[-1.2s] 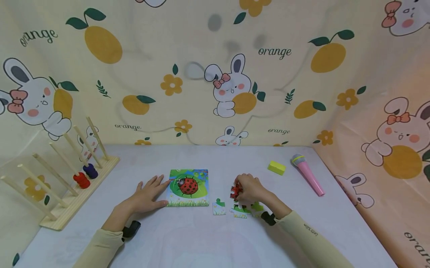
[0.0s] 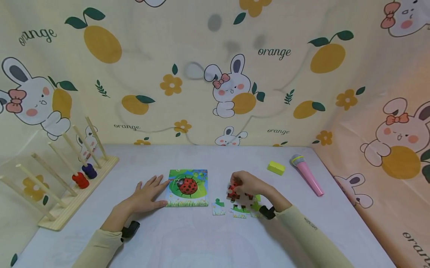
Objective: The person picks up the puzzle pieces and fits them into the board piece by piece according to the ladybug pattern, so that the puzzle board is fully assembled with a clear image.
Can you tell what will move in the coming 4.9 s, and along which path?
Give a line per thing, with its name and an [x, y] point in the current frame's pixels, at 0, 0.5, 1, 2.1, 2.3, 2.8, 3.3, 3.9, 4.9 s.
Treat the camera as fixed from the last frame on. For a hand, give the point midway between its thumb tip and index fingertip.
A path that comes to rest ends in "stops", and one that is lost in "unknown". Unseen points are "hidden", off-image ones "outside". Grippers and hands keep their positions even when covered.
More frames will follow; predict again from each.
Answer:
red spotted puzzle piece: [233, 191] [207, 185] [188, 184] stops
right hand: [237, 187] [209, 183] [190, 183] [188, 187] [188, 188] [188, 188] [188, 188] [188, 192] [190, 197]

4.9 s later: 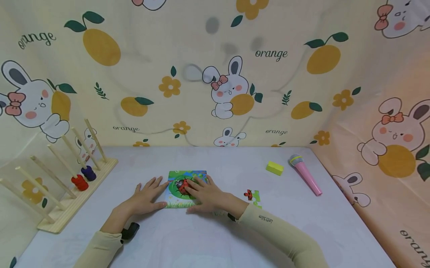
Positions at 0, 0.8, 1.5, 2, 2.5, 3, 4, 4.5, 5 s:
right hand: [190, 198] [190, 198] [188, 197] [188, 196] [192, 193] [242, 187] [258, 194] stops

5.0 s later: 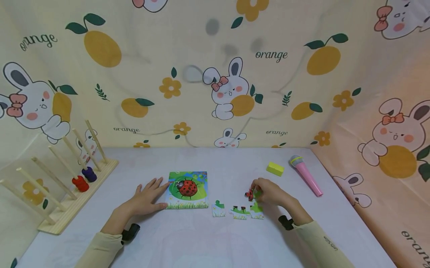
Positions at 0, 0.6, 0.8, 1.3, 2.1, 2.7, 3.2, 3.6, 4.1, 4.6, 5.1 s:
red and green puzzle piece: [252, 194] [248, 190] [238, 186] [204, 185] [199, 186] stops
right hand: [259, 195] [254, 188] [243, 184] [208, 183] [199, 188] [199, 189] [199, 189] [199, 189] [199, 187] [202, 198] [202, 203]

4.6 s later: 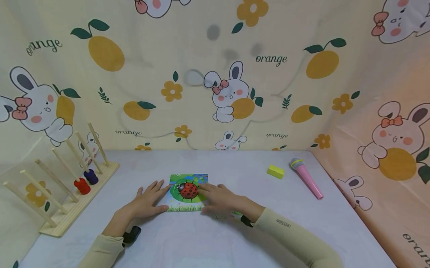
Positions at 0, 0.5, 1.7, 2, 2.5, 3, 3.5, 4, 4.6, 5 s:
pale corner puzzle piece with green tab: [219, 212] [219, 212] [219, 212] [219, 212] [218, 211] [219, 211] [186, 195] [175, 198] [174, 201] [174, 203]
right hand: [203, 200] [203, 205] [218, 205] [220, 206] [221, 210] [221, 209] [191, 192] [179, 195] [177, 199] [178, 200]

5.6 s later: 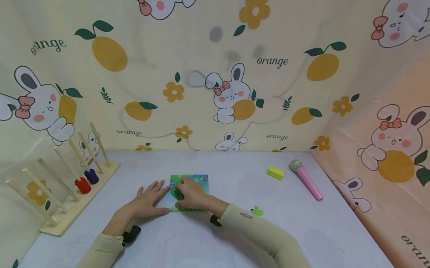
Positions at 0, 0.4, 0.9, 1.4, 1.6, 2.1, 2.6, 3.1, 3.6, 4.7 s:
grass puzzle piece with ladybug legs: hidden hidden [240, 212] [240, 212] [240, 212] [240, 212] [240, 212] [238, 215] [238, 214] [208, 207]
right hand: [179, 199] [178, 203] [182, 211] [182, 212] [181, 213] [182, 214] [230, 207] [244, 215] [244, 215] [214, 204]

